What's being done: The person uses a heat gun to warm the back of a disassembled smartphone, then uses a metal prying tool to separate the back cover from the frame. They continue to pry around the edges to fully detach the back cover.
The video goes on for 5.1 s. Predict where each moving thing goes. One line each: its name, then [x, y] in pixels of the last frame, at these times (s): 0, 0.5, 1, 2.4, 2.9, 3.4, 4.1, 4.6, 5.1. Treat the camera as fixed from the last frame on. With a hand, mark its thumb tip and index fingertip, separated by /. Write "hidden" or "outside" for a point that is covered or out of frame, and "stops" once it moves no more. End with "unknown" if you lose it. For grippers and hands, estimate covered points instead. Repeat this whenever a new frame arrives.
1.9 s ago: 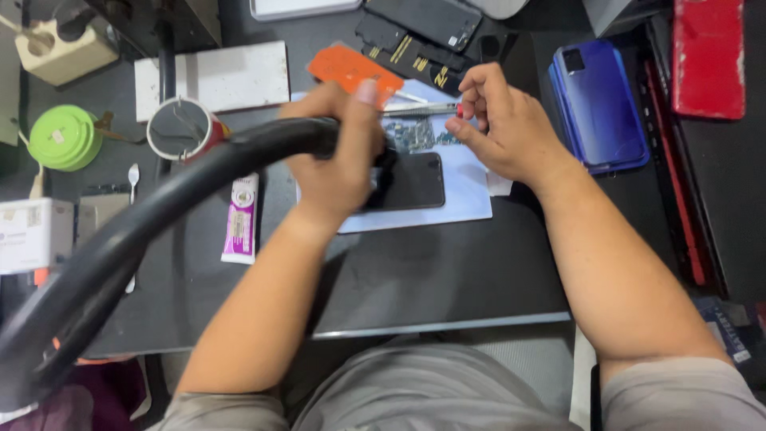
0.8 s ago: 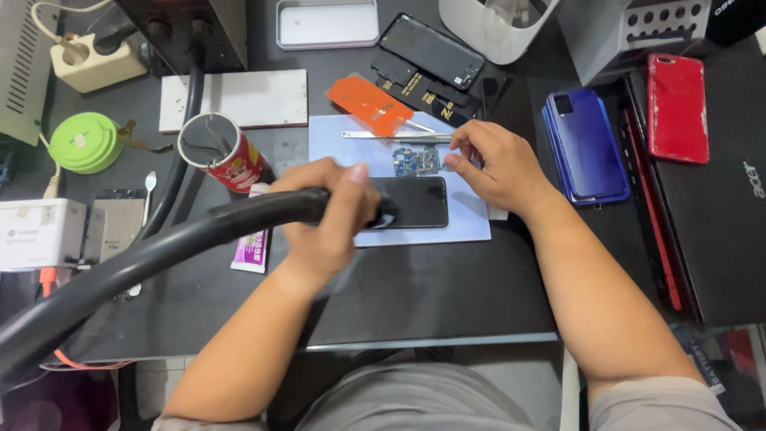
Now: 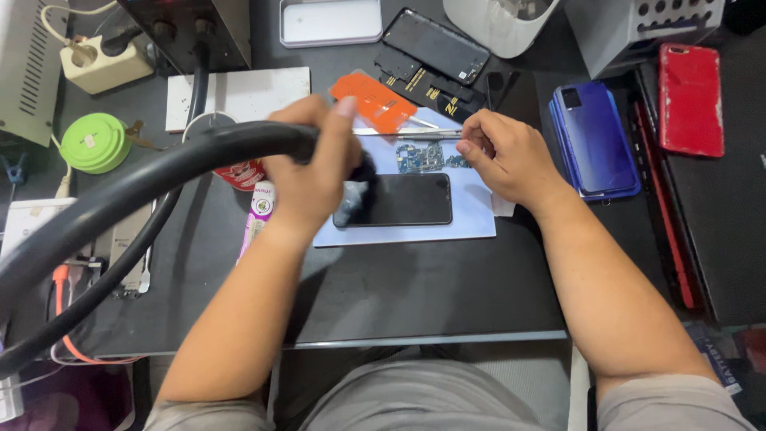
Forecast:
black heat gun handpiece with hose: [337, 158] [316, 213] [413, 199] [371, 230] [424, 161] [311, 187] [356, 228] [402, 177] [282, 209]
left hand: [348, 106]/[335, 154] [311, 172]/[297, 214] [449, 166]/[422, 207] [373, 192]/[360, 232] [452, 118]/[427, 157] [301, 136]/[279, 182] [353, 190]/[341, 230] [418, 135]/[402, 175] [257, 166]/[247, 215]

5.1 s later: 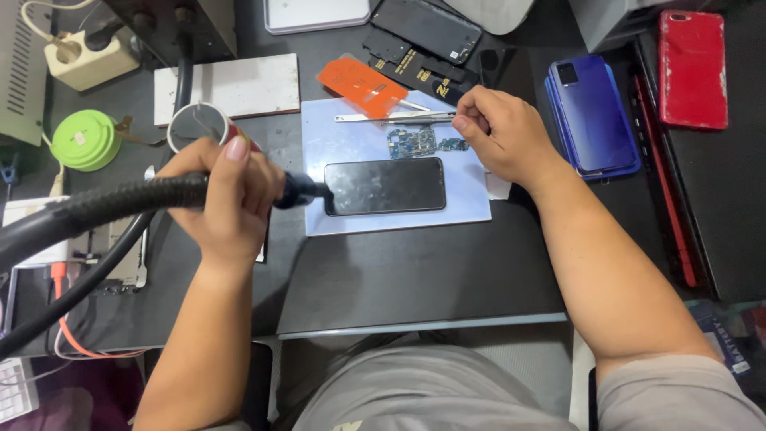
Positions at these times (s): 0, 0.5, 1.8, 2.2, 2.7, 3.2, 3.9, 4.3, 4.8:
black heat gun handpiece with hose: [266, 189] [305, 221] [251, 186] [315, 209] [387, 128] [245, 172] [323, 187] [320, 149] [176, 162]
left hand: [237, 145]/[230, 196] [322, 182]/[317, 221] [255, 139]/[245, 185] [374, 168]/[357, 212] [439, 95]/[422, 135] [262, 113]/[253, 160] [405, 136]/[384, 180] [369, 78]/[354, 119] [123, 132]/[163, 160]

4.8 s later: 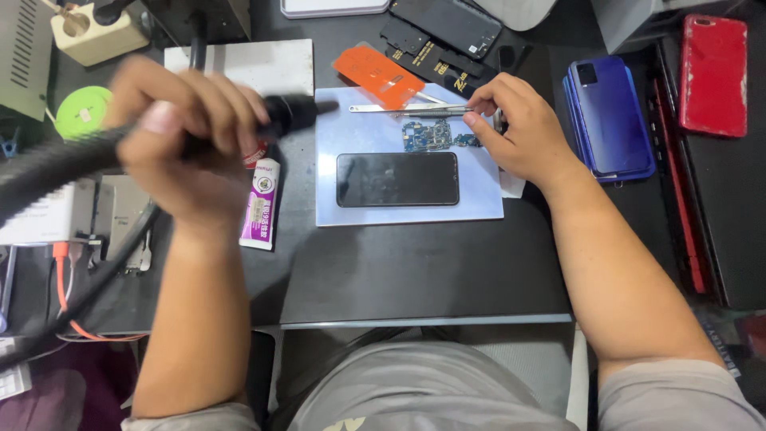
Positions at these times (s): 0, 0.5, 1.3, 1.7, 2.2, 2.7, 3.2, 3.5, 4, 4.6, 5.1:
black heat gun handpiece with hose: [233, 125] [119, 2] outside outside outside stops
left hand: [159, 98]/[193, 132] outside outside outside outside [372, 114]/[327, 58] [300, 142]/[265, 120] [303, 140]/[275, 127] [303, 160]/[268, 126] [401, 144]/[392, 115] [408, 168]/[394, 121]
right hand: [466, 120]/[475, 110] [464, 122]/[473, 110] [459, 131]/[472, 113] [458, 133]/[473, 113] [456, 134]/[469, 112] [454, 137]/[467, 113] [451, 135]/[464, 115] [449, 136]/[463, 115] [450, 135]/[463, 115] [432, 215]/[424, 143] [438, 219]/[416, 149]

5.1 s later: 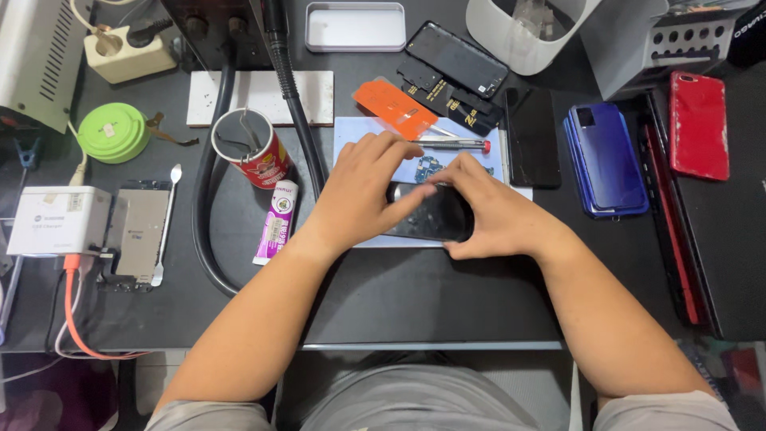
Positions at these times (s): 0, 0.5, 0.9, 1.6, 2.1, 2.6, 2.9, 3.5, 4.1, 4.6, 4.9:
disassembled black smartphone: [421, 212] [440, 177] [371, 138] [357, 131] [355, 132] [356, 132] [356, 133] [371, 151] [457, 187] [412, 191] [401, 186]
metal tweezers: [437, 145] [437, 145] [437, 145] [437, 145] [440, 140] [476, 105] [524, 133] [478, 194] [553, 137] [533, 142] [492, 157]
left hand: [429, 199]/[420, 156] [435, 222]/[427, 141] [337, 120]/[414, 115] [313, 110]/[402, 107] [313, 110]/[401, 108] [312, 111]/[397, 106] [316, 112]/[398, 108] [396, 173]/[382, 102] [313, 128]/[433, 154] [400, 170]/[454, 174] [371, 147]/[442, 156]
right hand: [450, 248]/[432, 182] [470, 215]/[482, 133] [458, 182]/[468, 155] [463, 158]/[467, 137] [463, 150]/[467, 144] [527, 121]/[535, 120] [559, 118]/[600, 95] [454, 179]/[442, 176] [532, 148]/[515, 148] [519, 157]/[513, 139] [472, 180]/[474, 166]

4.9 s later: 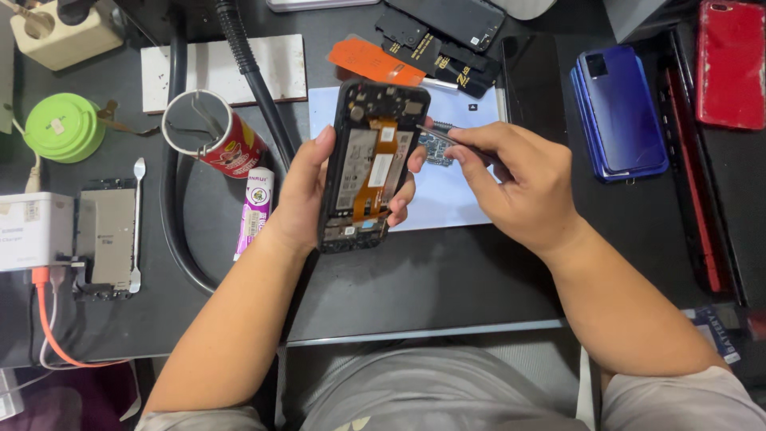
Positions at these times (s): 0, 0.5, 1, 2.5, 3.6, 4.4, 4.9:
disassembled black smartphone: [372, 165] [391, 174] [400, 171] [400, 190] [408, 186] [358, 191] [372, 192]
metal tweezers: [461, 146] [443, 147] [444, 157] [444, 177] [436, 177] [462, 156] [423, 176]
left hand: [325, 125]/[420, 123] [382, 191]/[410, 117] [416, 227]/[407, 125] [418, 251]/[418, 143] [421, 245]/[414, 141] [315, 140]/[408, 114] [341, 165]/[419, 127]
right hand: [458, 149]/[459, 132] [448, 154]/[455, 142] [450, 162]/[455, 152] [453, 174]/[455, 166] [447, 174]/[447, 166] [457, 161]/[456, 147] [438, 178]/[439, 166]

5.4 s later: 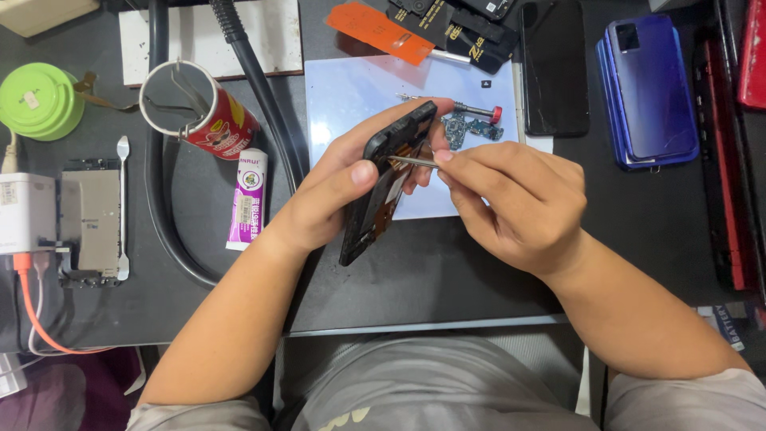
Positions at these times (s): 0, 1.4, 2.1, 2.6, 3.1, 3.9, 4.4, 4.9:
disassembled black smartphone: [383, 182] [381, 166] [339, 160] [326, 168] [340, 172] [371, 175] [390, 173] [391, 184]
metal tweezers: [431, 163] [445, 182] [472, 157] [471, 128] [487, 147] [435, 148] [446, 161] [453, 169]
left hand: [367, 173]/[440, 113] [411, 231]/[394, 96] [292, 135]/[383, 76] [234, 93]/[387, 74] [267, 120]/[405, 88] [327, 145]/[420, 120] [410, 242]/[409, 111] [411, 249]/[413, 117]
right hand: [445, 166]/[447, 155] [453, 173]/[451, 171] [465, 151]/[469, 138] [467, 134]/[471, 122] [478, 142]/[490, 133] [454, 156]/[447, 139] [461, 161]/[461, 153] [465, 167]/[461, 162]

